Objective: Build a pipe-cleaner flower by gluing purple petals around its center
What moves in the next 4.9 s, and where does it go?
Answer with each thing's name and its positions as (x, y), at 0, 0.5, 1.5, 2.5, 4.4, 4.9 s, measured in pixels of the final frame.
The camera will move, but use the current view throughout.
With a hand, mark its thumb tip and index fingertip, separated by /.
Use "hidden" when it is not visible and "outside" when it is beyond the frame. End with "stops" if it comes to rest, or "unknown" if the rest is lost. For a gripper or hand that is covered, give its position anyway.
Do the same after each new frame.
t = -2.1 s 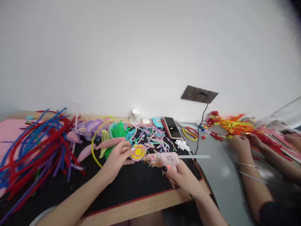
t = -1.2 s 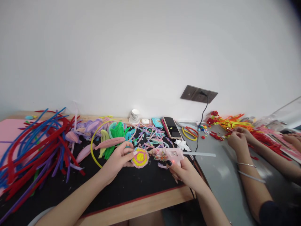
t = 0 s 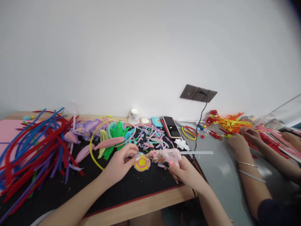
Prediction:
yellow and pink pipe-cleaner flower center: (142, 163) (142, 165) (141, 161) (137, 153) (136, 153) (135, 150)
pink hot glue gun: (170, 156) (174, 158) (174, 158) (170, 160) (216, 147) (204, 152)
left hand: (139, 157)/(137, 153) (140, 159)/(139, 154) (138, 155)/(136, 151) (135, 148)/(131, 145) (133, 148)/(130, 146) (133, 146)/(128, 143)
right hand: (167, 163)/(173, 170) (170, 165)/(173, 170) (170, 165)/(176, 172) (166, 169)/(168, 169) (208, 152)/(209, 148) (205, 154)/(210, 151)

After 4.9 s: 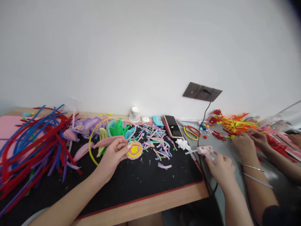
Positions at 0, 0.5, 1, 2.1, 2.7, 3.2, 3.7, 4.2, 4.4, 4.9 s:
yellow and pink pipe-cleaner flower center: (135, 150) (135, 151) (139, 156) (139, 158) (139, 158) (140, 158) (140, 160) stops
short pastel pipe-cleaner piece: hidden (155, 139) (151, 139) (146, 148) (144, 149) (143, 149) (143, 152) (143, 153) stops
left hand: (133, 146)/(128, 143) (132, 146)/(128, 143) (136, 152)/(133, 149) (136, 152)/(138, 149) (135, 152)/(138, 149) (135, 153)/(135, 147) (136, 155)/(138, 152) (137, 158)/(140, 154) (137, 158)/(140, 154) (135, 155)/(142, 156)
right hand: (208, 155)/(213, 153) (162, 140)/(158, 141) (159, 139)/(153, 138) (153, 147)/(149, 149) (153, 149)/(146, 149) (154, 149)/(146, 149) (154, 151)/(146, 152) (154, 153)/(146, 154) stops

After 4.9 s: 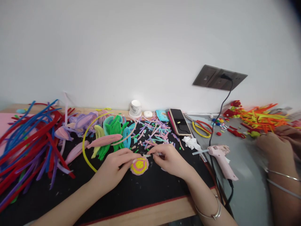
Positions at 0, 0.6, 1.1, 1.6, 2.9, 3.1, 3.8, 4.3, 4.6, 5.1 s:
yellow and pink pipe-cleaner flower center: (140, 165) (138, 160) (135, 153) (132, 148) (133, 148) (134, 148) (135, 148) (139, 153) (138, 154) (137, 155)
short pastel pipe-cleaner piece: (145, 155) (143, 151) (142, 145) (140, 143) (142, 144) (142, 144) (143, 143) (146, 147) stops
left hand: (133, 158)/(141, 159) (131, 154)/(138, 152) (127, 149)/(132, 145) (124, 146)/(127, 141) (127, 145)/(127, 140) (128, 145)/(127, 140) (128, 146)/(128, 142) (131, 154)/(131, 149) (129, 153)/(128, 150) (129, 153)/(127, 149)
right hand: (156, 156)/(147, 157) (155, 152)/(144, 151) (153, 150)/(147, 149) (151, 154)/(141, 146) (146, 154)/(141, 149) (145, 154)/(141, 149) (149, 151)/(146, 148) (146, 156)/(147, 145) (148, 156)/(145, 145) (147, 157)/(144, 147)

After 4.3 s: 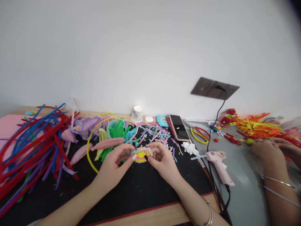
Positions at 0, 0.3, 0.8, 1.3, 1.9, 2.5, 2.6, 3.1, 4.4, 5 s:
smartphone in a red and cream case: (179, 128) (179, 128) (179, 128) (179, 128) (179, 128) (179, 128) (179, 128) (179, 128) (177, 127) (190, 130)
right hand: (148, 159)/(148, 149) (149, 160)/(147, 149) (148, 160)/(146, 150) (149, 160)/(146, 146) (147, 163)/(142, 155) (147, 163)/(142, 155) (147, 163)/(142, 155) (148, 163)/(142, 154) (172, 129)/(182, 120) (187, 136)/(197, 128)

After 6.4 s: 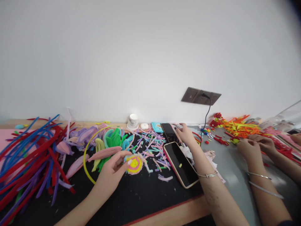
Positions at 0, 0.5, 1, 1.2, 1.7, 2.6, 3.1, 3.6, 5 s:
right hand: (176, 129)/(178, 124) (174, 131)/(177, 129) (173, 132)/(174, 135) stops

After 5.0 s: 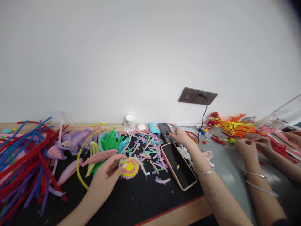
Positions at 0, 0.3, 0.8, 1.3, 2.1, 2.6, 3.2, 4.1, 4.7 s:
yellow and pink pipe-cleaner flower center: (129, 168) (130, 168) (130, 169) (129, 168) (129, 168) (129, 167) (129, 168) (131, 165) (130, 175)
smartphone in a red and cream case: (179, 166) (179, 166) (175, 165) (173, 163) (179, 137) (170, 132) (169, 132) (168, 135) (168, 135)
right hand: (170, 134)/(174, 134) (170, 157)/(174, 140) (170, 168)/(172, 147) (170, 170)/(172, 146) (172, 137)/(178, 125) (164, 132)/(170, 123) (164, 131)/(170, 121) (139, 166)/(135, 156) (137, 165)/(133, 165)

